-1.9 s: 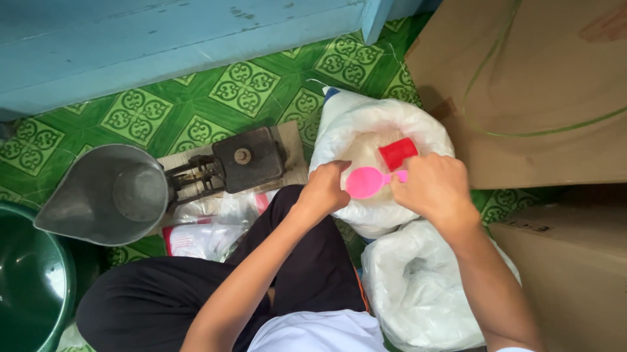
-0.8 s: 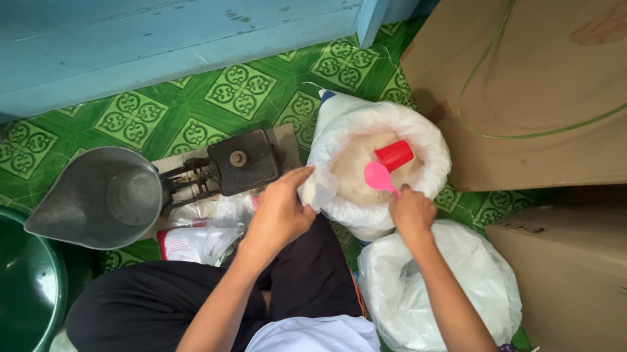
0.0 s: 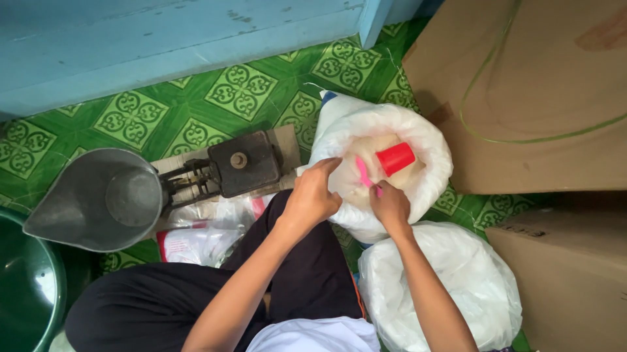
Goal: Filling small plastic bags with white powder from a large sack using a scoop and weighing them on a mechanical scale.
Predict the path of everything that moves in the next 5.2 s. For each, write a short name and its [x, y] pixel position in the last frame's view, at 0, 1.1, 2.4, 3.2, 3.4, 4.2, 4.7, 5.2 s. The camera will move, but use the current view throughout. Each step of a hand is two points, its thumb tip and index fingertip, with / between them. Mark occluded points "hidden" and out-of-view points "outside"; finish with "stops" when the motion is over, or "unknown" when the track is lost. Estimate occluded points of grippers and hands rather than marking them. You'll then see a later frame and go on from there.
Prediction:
pink plastic scoop: [368, 182] [400, 175] [371, 177] [380, 186] [361, 182] hidden hidden [318, 231]
small clear plastic bag of white powder: [335, 178] [333, 177] [322, 177] [339, 175] [337, 174] [312, 183] [224, 227] outside
left hand: [334, 196]/[340, 158] [350, 192]/[353, 156] [348, 191]/[351, 157] [343, 191]/[348, 155] [339, 190]/[343, 154] [308, 201]/[313, 160] [203, 233]/[213, 193] outside
right hand: [373, 188]/[376, 191] [428, 181]/[436, 185] [374, 172]/[397, 171] [387, 191]/[394, 197] [362, 192]/[370, 182] [322, 177]/[338, 182] [237, 201]/[249, 207] [7, 220]/[23, 228]

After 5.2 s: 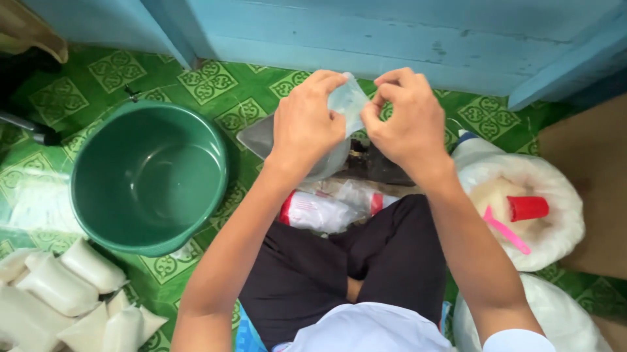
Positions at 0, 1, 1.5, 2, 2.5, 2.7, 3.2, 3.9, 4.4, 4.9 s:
small clear plastic bag of white powder: [347, 106] [353, 139] [345, 138] [332, 140] [325, 141] [325, 138] [350, 146] stops
left hand: [332, 114]/[347, 84] [339, 142]/[349, 120] [341, 140]/[348, 115] [326, 150]/[327, 133] [309, 149]/[308, 146] [311, 149]/[310, 142] [336, 166]/[336, 162] [347, 145]/[342, 144] [360, 143]/[350, 146] [406, 196]/[414, 187]
right hand: [375, 106]/[382, 115] [363, 141]/[371, 151] [359, 137]/[370, 143] [334, 136]/[344, 128] [342, 112]/[345, 113] [341, 110]/[343, 112] [359, 135]/[366, 133] [360, 122]/[369, 137] [434, 171]/[432, 157] [512, 232]/[510, 232]

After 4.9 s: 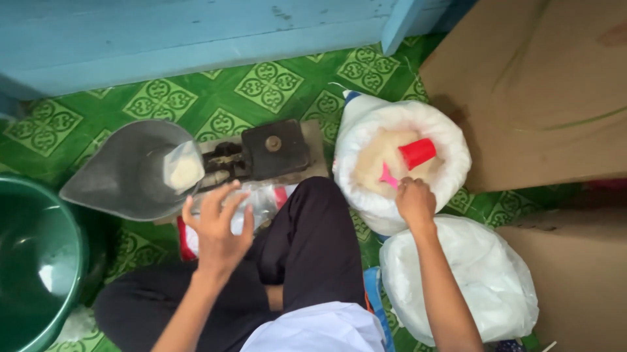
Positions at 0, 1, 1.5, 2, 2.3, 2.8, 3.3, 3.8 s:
pink plastic scoop: [393, 182] [388, 163] [389, 169] [398, 167] [396, 177] [394, 181] [401, 174] [413, 173]
left hand: [247, 206]/[247, 195] [193, 278]/[200, 275] [194, 278]/[198, 275] stops
right hand: [401, 185]/[402, 184] [400, 184]/[395, 174] [396, 187]/[394, 177] [415, 187]/[407, 185] [410, 194]/[405, 198] [409, 194]/[403, 201] [412, 190]/[408, 190] [429, 194]/[428, 193]

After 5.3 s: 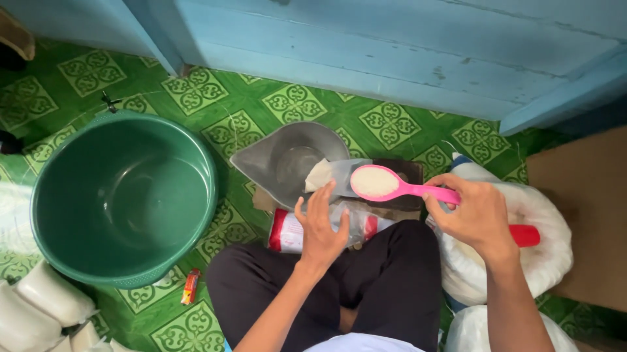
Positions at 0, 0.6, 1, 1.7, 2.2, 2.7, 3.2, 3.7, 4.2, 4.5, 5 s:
pink plastic scoop: [404, 189] [389, 184] [373, 178] [360, 174] [384, 181] [487, 217] [514, 266] [497, 242] [496, 256] stops
small clear plastic bag of white powder: [331, 177] [329, 177] [332, 180] [332, 180] [332, 180] [332, 180] [332, 180] [332, 180] [343, 183] [340, 172] [320, 165]
left hand: [345, 212]/[335, 185] [349, 212]/[337, 182] [338, 217]/[323, 188] [299, 249]/[295, 233] [298, 248]/[295, 234] [298, 250]/[295, 234] [303, 251]/[302, 236] [309, 251]/[311, 238] [356, 213]/[334, 185] [330, 183]/[326, 159] [300, 165]/[292, 140]
right hand: [430, 196]/[430, 190] [409, 191]/[415, 183] [388, 181]/[396, 176] [370, 176]/[382, 179] [402, 185]/[407, 182] [520, 234]/[518, 226] [526, 277]/[526, 277] [494, 239]/[511, 233] [393, 203]/[399, 194] [358, 177]/[361, 162] [337, 156]/[336, 139]

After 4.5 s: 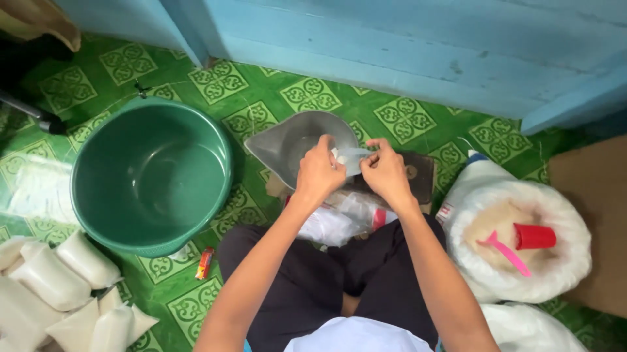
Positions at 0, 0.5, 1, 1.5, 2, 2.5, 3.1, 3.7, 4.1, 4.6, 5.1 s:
small clear plastic bag of white powder: [349, 159] [329, 151] [352, 156] [351, 154] [339, 163] [340, 163] [340, 164] [345, 164] [344, 164] [346, 162] [362, 157]
left hand: [335, 166]/[333, 144] [307, 147]/[301, 123] [334, 158]/[331, 134] [344, 161]/[337, 137] [317, 176]/[319, 168] [319, 170]/[320, 168] [312, 165]/[313, 165] [322, 169]/[323, 168] [321, 167]/[320, 166] [330, 167]/[329, 166] [356, 154]/[350, 153]
right hand: [363, 162]/[367, 148] [343, 139]/[343, 124] [365, 164]/[370, 151] [355, 155]/[356, 135] [362, 144]/[355, 134] [361, 142]/[354, 134] [366, 143]/[359, 137] [367, 148]/[361, 138] [367, 147]/[361, 138] [366, 148]/[361, 138] [369, 143]/[364, 139]

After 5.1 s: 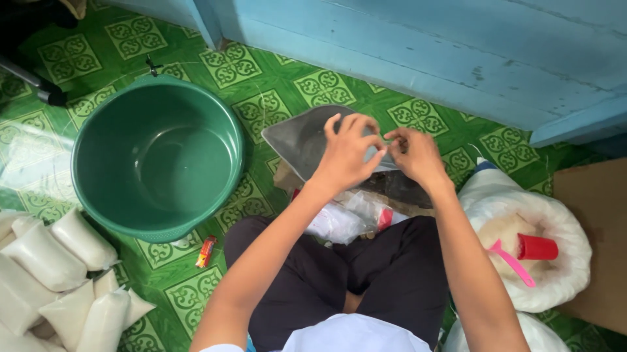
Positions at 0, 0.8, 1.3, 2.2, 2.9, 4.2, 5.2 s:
pink plastic scoop: [510, 260] [510, 260] [510, 260] [510, 260] [510, 260] [514, 256] [505, 237]
small clear plastic bag of white powder: [380, 156] [375, 159] [372, 156] [372, 158] [372, 161] [358, 159] [358, 159]
left hand: [382, 154]/[377, 152] [366, 156]/[365, 149] [353, 160]/[357, 154] [353, 166]/[356, 159] [365, 159]/[358, 155] [315, 241]/[326, 239] [308, 237]/[316, 238]
right hand: [394, 143]/[388, 139] [386, 140]/[385, 133] [385, 142]/[383, 136] [389, 152]/[387, 140] [382, 155]/[381, 153] [523, 260]/[517, 263] [498, 257]/[499, 250]

